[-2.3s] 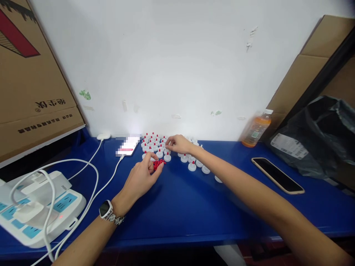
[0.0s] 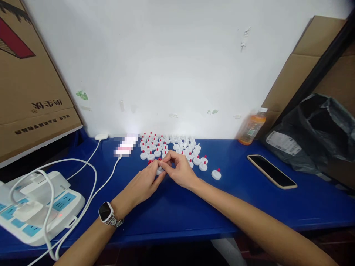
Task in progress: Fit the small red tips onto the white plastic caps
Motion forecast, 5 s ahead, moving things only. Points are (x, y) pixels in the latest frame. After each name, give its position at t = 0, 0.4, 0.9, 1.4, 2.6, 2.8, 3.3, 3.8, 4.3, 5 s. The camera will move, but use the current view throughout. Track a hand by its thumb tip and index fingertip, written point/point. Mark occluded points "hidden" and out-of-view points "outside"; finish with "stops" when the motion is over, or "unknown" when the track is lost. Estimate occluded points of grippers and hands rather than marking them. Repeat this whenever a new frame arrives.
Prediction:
white plastic cap: (160, 170) (168, 162) (173, 157) stops
white plastic cap: hidden hidden hidden (163, 149) (155, 167) (157, 168) (159, 171) (168, 164) stops
white plastic cap: hidden hidden hidden hidden hidden hidden hidden hidden (169, 139) (149, 157)
small red tip: (159, 163) (168, 155) (174, 152) stops
small red tip: hidden hidden hidden hidden (161, 158) (159, 159) (159, 164) (164, 162) (168, 160) (168, 160)
left hand: (165, 172)/(161, 174) (170, 170)/(166, 160) (163, 166)/(160, 162) (160, 162)/(158, 153) (162, 170)/(157, 172) (163, 171)/(160, 172) (165, 174)/(162, 174) (163, 170)/(162, 164) (160, 166)/(159, 168) (151, 160)/(151, 158)
right hand: (160, 163)/(165, 166) (169, 158)/(171, 159) (176, 143)/(175, 144) (166, 146)/(165, 147) (163, 158)/(161, 158) (161, 160)/(160, 160) (158, 165)/(165, 167) (167, 160)/(167, 162) (168, 138)/(168, 138) (161, 159)/(160, 158)

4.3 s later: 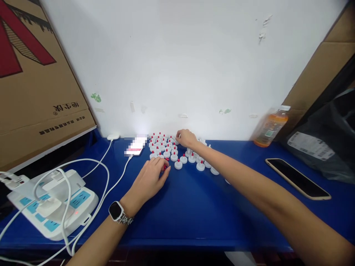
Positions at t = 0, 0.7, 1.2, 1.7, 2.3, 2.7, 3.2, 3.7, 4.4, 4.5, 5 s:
white plastic cap: (178, 140) (159, 158) (159, 161) (166, 166) (168, 167) hidden hidden hidden hidden hidden hidden
white plastic cap: hidden hidden hidden hidden hidden hidden (176, 138) (165, 147) (156, 160) (156, 160) (167, 168)
left hand: (170, 168)/(169, 169) (161, 161)/(160, 159) (159, 164)/(160, 165) (171, 169)/(170, 167) (175, 173)/(173, 156) (166, 163)/(167, 163) (164, 162)/(167, 164) (165, 160)/(164, 147) (158, 164)/(157, 161) (159, 164)/(158, 162) (171, 172)/(170, 171)
right hand: (177, 138)/(177, 139) (170, 160)/(170, 159) (169, 158)/(170, 158) (171, 158)/(174, 158) (169, 163)/(178, 164) (176, 166)/(174, 167) (176, 135)/(177, 133) (169, 143)/(169, 145) (168, 158)/(167, 158) (167, 157)/(168, 158) (171, 163)/(175, 163)

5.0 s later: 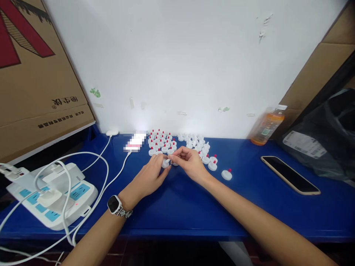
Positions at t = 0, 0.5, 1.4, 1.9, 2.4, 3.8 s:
white plastic cap: (166, 163) (168, 166) (176, 160) (182, 150) stops
white plastic cap: hidden hidden hidden hidden (180, 136) (165, 161)
small red tip: (169, 157) (169, 159) (177, 154) (182, 146) (182, 146) hidden
left hand: (170, 167)/(168, 166) (172, 169)/(171, 168) (168, 160)/(169, 159) (171, 161)/(170, 162) (167, 160)/(168, 160) (169, 165)/(166, 167)
right hand: (170, 157)/(173, 158) (168, 161)/(176, 161) (177, 159)/(175, 158) (184, 140)/(181, 139) (182, 132)/(181, 135) (170, 149)/(172, 154)

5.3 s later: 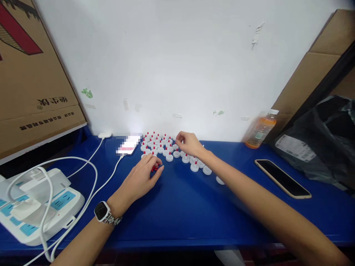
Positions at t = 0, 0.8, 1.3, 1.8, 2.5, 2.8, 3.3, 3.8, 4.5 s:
white plastic cap: hidden (166, 141) (148, 161) (151, 164) (159, 168) (159, 168) (159, 159) hidden hidden
small red tip: hidden hidden hidden (160, 165) (162, 160) (158, 163) (160, 153) hidden hidden
left hand: (163, 167)/(162, 167) (159, 161)/(157, 150) (152, 164)/(151, 164) (155, 166)/(155, 167) (164, 171)/(161, 172) (163, 171)/(163, 170) (155, 164)/(153, 152) (160, 164)/(161, 160) (172, 157)/(171, 144)
right hand: (177, 142)/(175, 142) (168, 137)/(168, 138) (160, 165)/(158, 163) (162, 166)/(162, 166) (161, 159)/(164, 160) (159, 163)/(168, 166) (162, 153)/(161, 153) (175, 143)/(174, 144) (174, 145)/(172, 148)

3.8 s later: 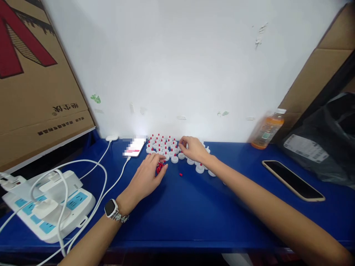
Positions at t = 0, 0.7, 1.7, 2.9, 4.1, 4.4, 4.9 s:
white plastic cap: hidden (175, 152) (177, 166) hidden hidden hidden hidden
white plastic cap: hidden hidden hidden (181, 138) (191, 140) (171, 158) (159, 158)
small red tip: (181, 174) (181, 174) (180, 159) hidden hidden hidden hidden
left hand: (167, 165)/(167, 161) (178, 158)/(176, 145) (182, 170)/(182, 161) (179, 170)/(181, 158) (181, 162)/(180, 153) (174, 159)/(176, 164) (158, 150)/(162, 156)
right hand: (181, 144)/(180, 145) (179, 147)/(178, 149) (181, 157)/(181, 159) (184, 135)/(181, 134) (190, 144)/(191, 140) (174, 161)/(171, 156) (168, 161)/(163, 158)

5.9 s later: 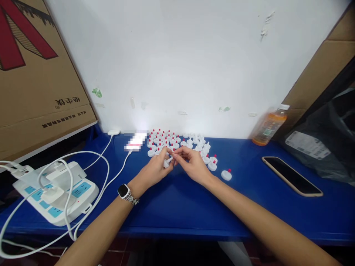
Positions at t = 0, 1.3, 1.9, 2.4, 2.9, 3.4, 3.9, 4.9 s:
white plastic cap: (167, 163) (181, 156) hidden hidden hidden hidden hidden hidden
white plastic cap: hidden hidden hidden hidden (173, 149) (168, 150) (174, 154) (176, 156)
small red tip: (171, 155) (183, 151) hidden hidden hidden hidden hidden hidden
left hand: (174, 163)/(174, 158) (170, 160)/(170, 147) (169, 154)/(171, 153) (175, 149)/(178, 150) (174, 152)/(176, 149) (172, 151)/(170, 155) (179, 158)/(181, 150) (180, 161)/(183, 150)
right hand: (172, 156)/(172, 157) (182, 154)/(186, 155) (189, 141)/(184, 137) (188, 131)/(187, 132) (177, 145)/(176, 145) (176, 158)/(174, 159) (177, 146)/(177, 147) (177, 151)/(185, 154)

